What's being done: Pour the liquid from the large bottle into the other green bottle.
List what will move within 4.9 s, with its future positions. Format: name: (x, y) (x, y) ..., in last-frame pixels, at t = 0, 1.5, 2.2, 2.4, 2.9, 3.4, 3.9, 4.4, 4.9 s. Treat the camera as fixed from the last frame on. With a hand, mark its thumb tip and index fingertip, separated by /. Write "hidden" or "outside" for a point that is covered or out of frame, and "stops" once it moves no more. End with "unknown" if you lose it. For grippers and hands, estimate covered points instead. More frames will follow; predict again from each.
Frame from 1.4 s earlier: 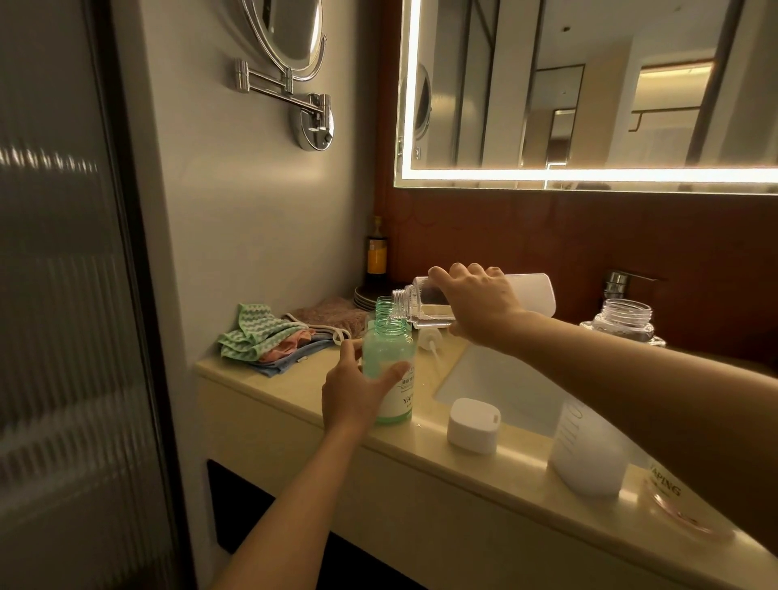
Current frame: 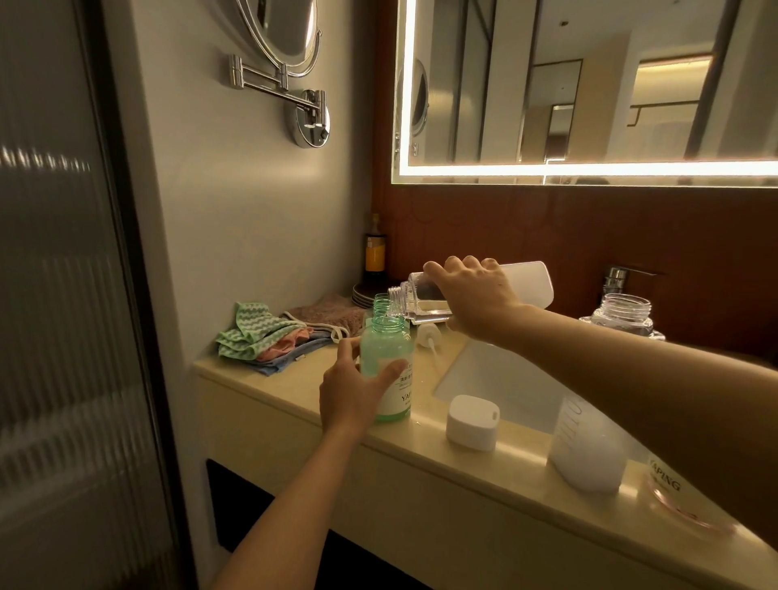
tall clear bottle: (474, 291) (472, 286) (471, 283) (471, 282) (470, 279) (465, 267) (462, 258) (454, 282) (418, 336)
green labelled bottle: (388, 371) (387, 372) (388, 372) (387, 371) (388, 372) (388, 371) (387, 370) (377, 362) (361, 354)
left hand: (406, 358)/(366, 340) (407, 358)/(366, 340) (407, 358)/(365, 340) (407, 358)/(366, 340) (406, 357)/(366, 339) (407, 358)/(366, 339) (408, 358)/(367, 341) (397, 351)/(358, 334) (378, 345)/(343, 327)
right hand: (446, 306)/(427, 266) (446, 300)/(425, 262) (447, 297)/(423, 261) (446, 297)/(422, 261) (441, 296)/(418, 259) (438, 293)/(409, 254) (448, 303)/(415, 262) (425, 296)/(422, 246) (388, 318)/(422, 291)

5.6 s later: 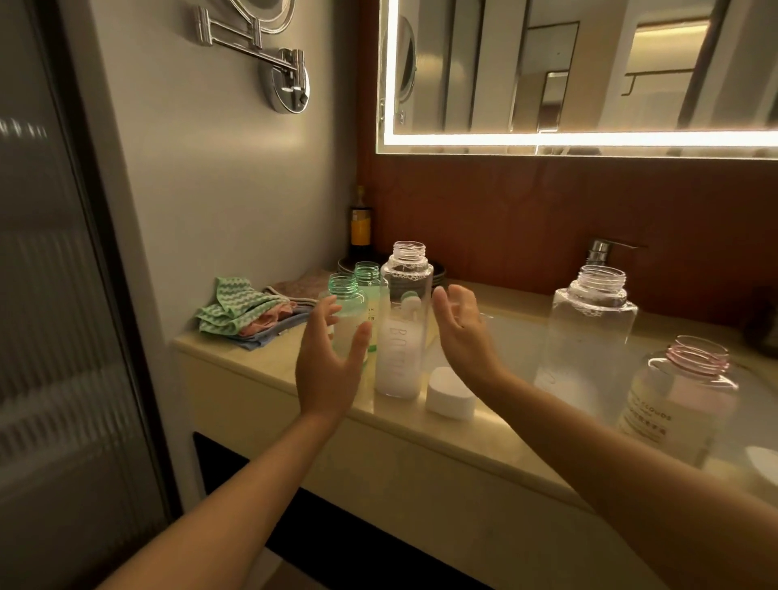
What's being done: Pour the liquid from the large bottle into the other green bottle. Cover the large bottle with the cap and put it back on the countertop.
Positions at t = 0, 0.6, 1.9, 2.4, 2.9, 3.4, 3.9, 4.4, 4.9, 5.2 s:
white bottle cap: (451, 393) (452, 358) (403, 244) (401, 245) (402, 246) (403, 247) stops
left hand: (369, 318)/(337, 294) (416, 326)/(370, 292) (426, 328)/(383, 289) stops
right hand: (434, 288)/(446, 281) (426, 366)/(449, 332) (374, 245)/(390, 223) (370, 251)/(391, 226) (372, 239)/(391, 217) (367, 242)/(380, 215) (381, 247)/(378, 220) (389, 256)/(377, 227) (381, 247)/(397, 233) (388, 239)/(399, 211)

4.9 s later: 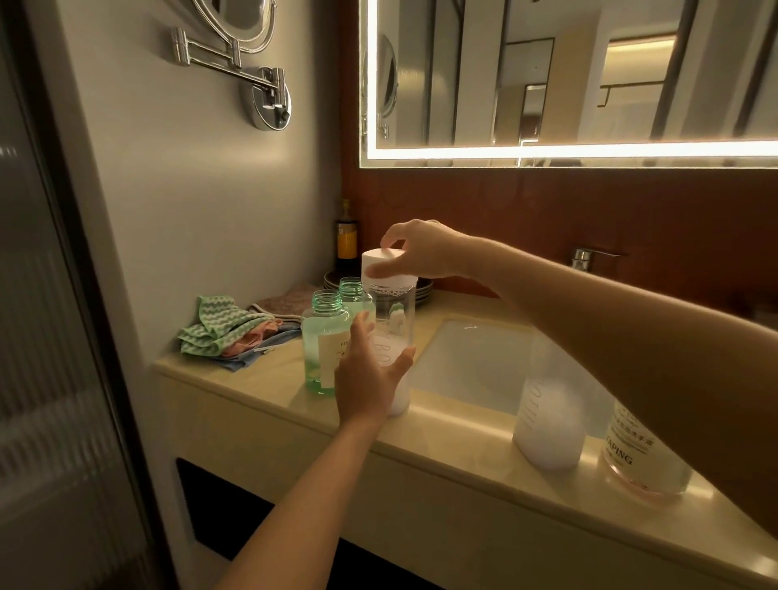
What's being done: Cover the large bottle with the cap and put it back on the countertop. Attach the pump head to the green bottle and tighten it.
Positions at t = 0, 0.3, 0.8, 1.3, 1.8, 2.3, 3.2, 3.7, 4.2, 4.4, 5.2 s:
tall clear bottle: (390, 337) (390, 337) (390, 339) (360, 352) (265, 322) (285, 302) stops
white bottle cap: (388, 268) (388, 269) (388, 269) (355, 275) (258, 259) (281, 248) stops
green labelled bottle: (325, 344) (325, 344) (325, 344) (325, 344) (325, 344) (325, 344) (327, 342) (353, 358) stops
green and white pump head: hidden hidden hidden (399, 321) (399, 321) (394, 319) (407, 274) (373, 194) (384, 200) (368, 238) (350, 299)
left hand: (413, 344)/(368, 307) (413, 343)/(367, 306) (413, 345)/(369, 307) (386, 356)/(342, 317) (291, 330)/(246, 301) (305, 308)/(274, 287) (346, 325)/(296, 304) (377, 344)/(330, 318) stops
right hand: (363, 264)/(379, 249) (369, 256)/(381, 228) (351, 267)/(400, 267) (382, 212)/(406, 264) (406, 298)/(413, 321) (390, 303)/(412, 307) (393, 266)/(417, 265) (360, 185)/(391, 185) (371, 195)/(405, 196) (356, 240)/(385, 233) (331, 304)/(343, 285)

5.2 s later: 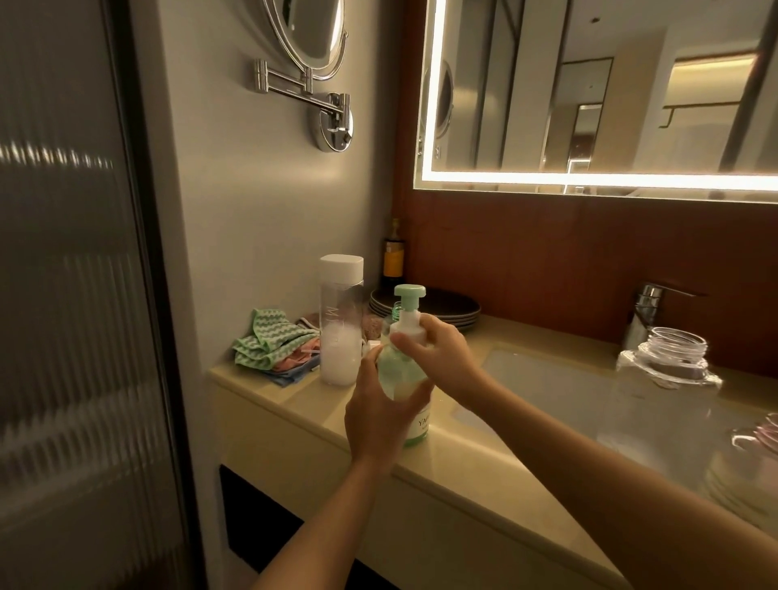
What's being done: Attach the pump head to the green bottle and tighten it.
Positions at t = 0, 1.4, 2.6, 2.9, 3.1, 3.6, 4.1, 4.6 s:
right hand: (389, 332)/(400, 312) (381, 322)/(409, 303) (396, 313)/(418, 328) (393, 311)/(391, 325) (402, 319)/(400, 324) (394, 319)/(406, 334) (377, 325)/(403, 322) (375, 336)/(409, 308)

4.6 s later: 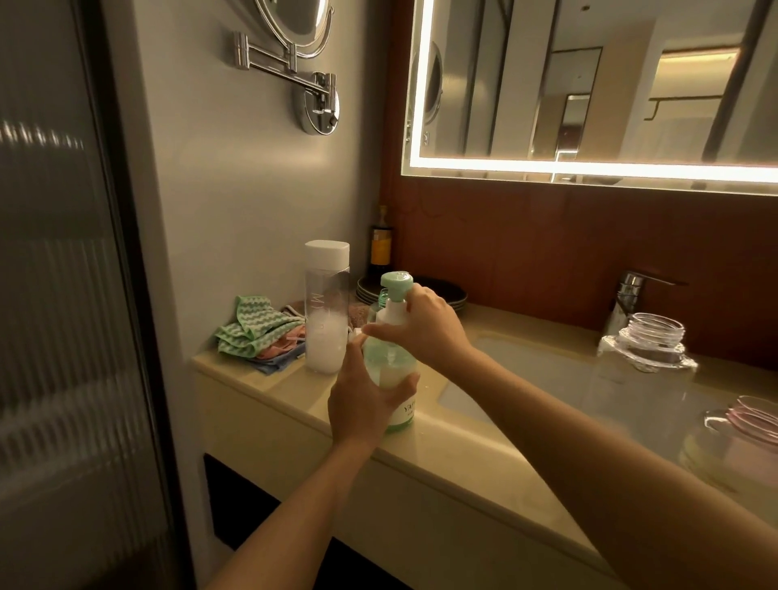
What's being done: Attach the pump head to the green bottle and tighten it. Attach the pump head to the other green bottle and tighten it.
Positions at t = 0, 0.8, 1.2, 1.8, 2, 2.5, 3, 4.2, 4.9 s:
green labelled bottle: (391, 375) (392, 375) (392, 374) (391, 374) (392, 375) (416, 365) (433, 338) (446, 332) (446, 332)
green labelled bottle: (377, 309) (377, 309) (377, 309) (377, 309) (377, 309) (377, 309) (377, 309) (388, 343) (416, 359)
green and white pump head: (393, 314) (394, 315) (393, 316) (394, 316) (394, 315) (421, 308) (439, 292) stops
left hand: (419, 372)/(368, 333) (419, 374)/(369, 332) (419, 374)/(369, 334) (417, 372)/(368, 332) (417, 371)/(366, 333) (407, 363)/(376, 323) (353, 351)/(344, 335) (360, 376)/(370, 336) (379, 342)/(377, 312)
right hand: (361, 322)/(396, 294) (370, 329)/(389, 309) (374, 321)/(385, 311) (376, 325)/(393, 313) (368, 325)/(400, 307) (409, 313)/(423, 303) (431, 294)/(443, 289) (377, 317)/(411, 295) (403, 338)/(436, 313)

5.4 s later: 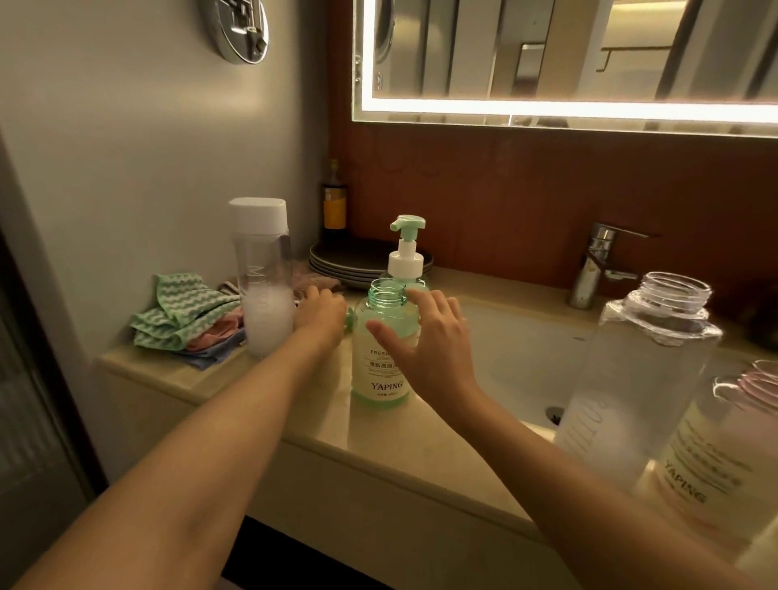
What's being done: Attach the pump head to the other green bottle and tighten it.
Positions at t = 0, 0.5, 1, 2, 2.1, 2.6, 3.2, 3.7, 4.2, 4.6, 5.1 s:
green labelled bottle: (384, 346) (397, 340) (430, 344) (503, 363) (521, 369) (514, 389) (450, 373) (434, 377) stops
green and white pump head: (331, 316) (343, 276) (360, 196) (386, 247) (386, 262) (390, 284) stops
left hand: (340, 320)/(338, 301) (337, 277)/(344, 274) (378, 213)/(357, 170) (409, 263)/(379, 226) (407, 275)/(377, 237) (407, 296)/(371, 253) (412, 352)/(382, 313) (411, 354)/(378, 316) stops
right hand: (368, 317)/(401, 284) (366, 318)/(403, 285) (369, 317)/(403, 283) (371, 318)/(412, 276) (388, 319)/(423, 273) (437, 279)/(442, 264) (374, 289)/(391, 279) (380, 290)/(389, 276) (384, 285)/(396, 267) (385, 291)/(392, 269) (382, 288)/(387, 271)

